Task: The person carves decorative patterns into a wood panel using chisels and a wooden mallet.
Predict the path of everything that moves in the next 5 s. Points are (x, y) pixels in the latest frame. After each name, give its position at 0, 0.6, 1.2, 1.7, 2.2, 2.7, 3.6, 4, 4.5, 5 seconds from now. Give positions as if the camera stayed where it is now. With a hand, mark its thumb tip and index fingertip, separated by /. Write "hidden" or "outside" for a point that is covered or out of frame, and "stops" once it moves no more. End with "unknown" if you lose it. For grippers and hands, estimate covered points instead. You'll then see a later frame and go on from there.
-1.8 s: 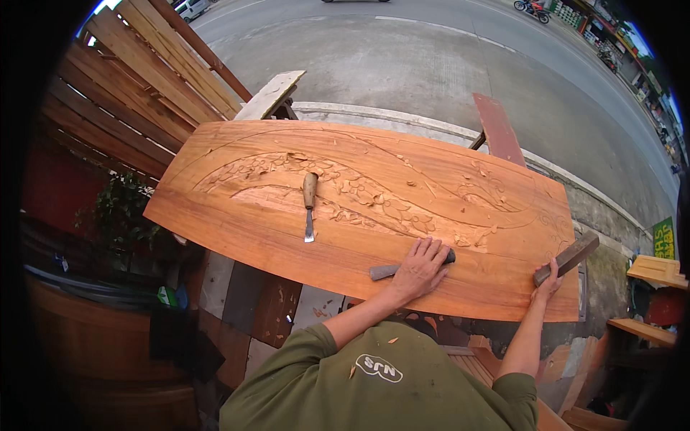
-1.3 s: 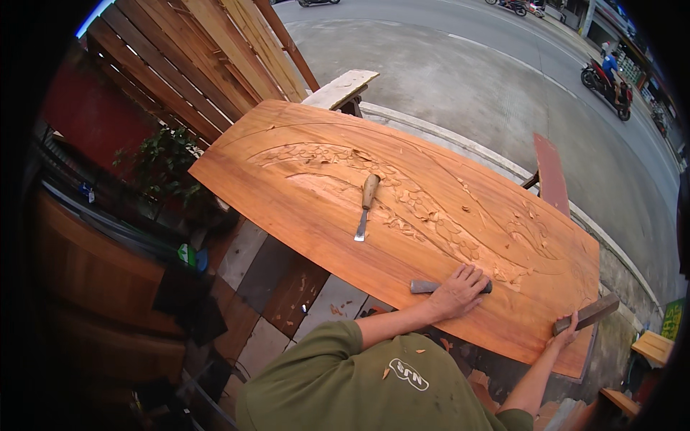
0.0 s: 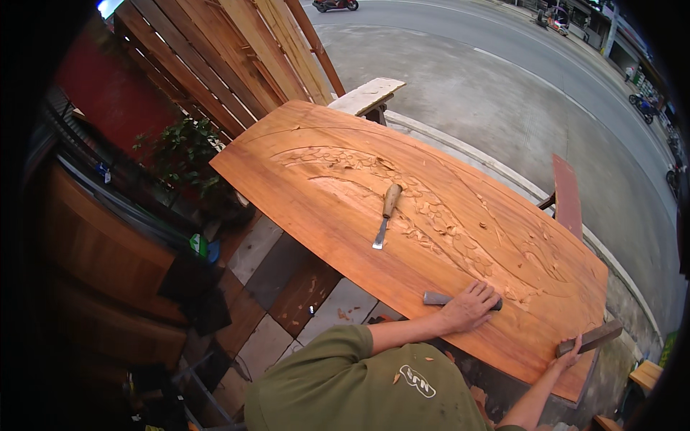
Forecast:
left hand: (489, 317)/(499, 294) (490, 316)/(499, 294) (490, 317)/(498, 295) (489, 317)/(500, 293) (489, 319)/(500, 295) (477, 297)/(484, 269) (325, 203)/(307, 194) stops

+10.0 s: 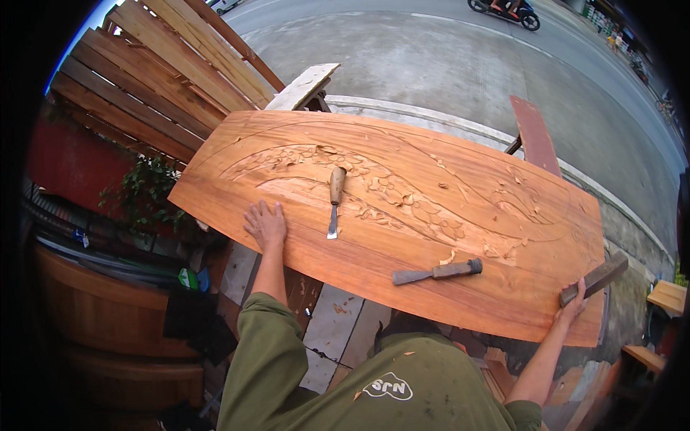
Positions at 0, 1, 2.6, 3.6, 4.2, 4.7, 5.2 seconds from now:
dark rectangular wooden mallet: (595, 279) (593, 281) (593, 280) (592, 279) (583, 295) stops
right hand: (583, 278)/(582, 280) (581, 278)/(581, 280) (581, 278)/(580, 280) (577, 278)/(579, 279) (564, 296)/(566, 297) stops

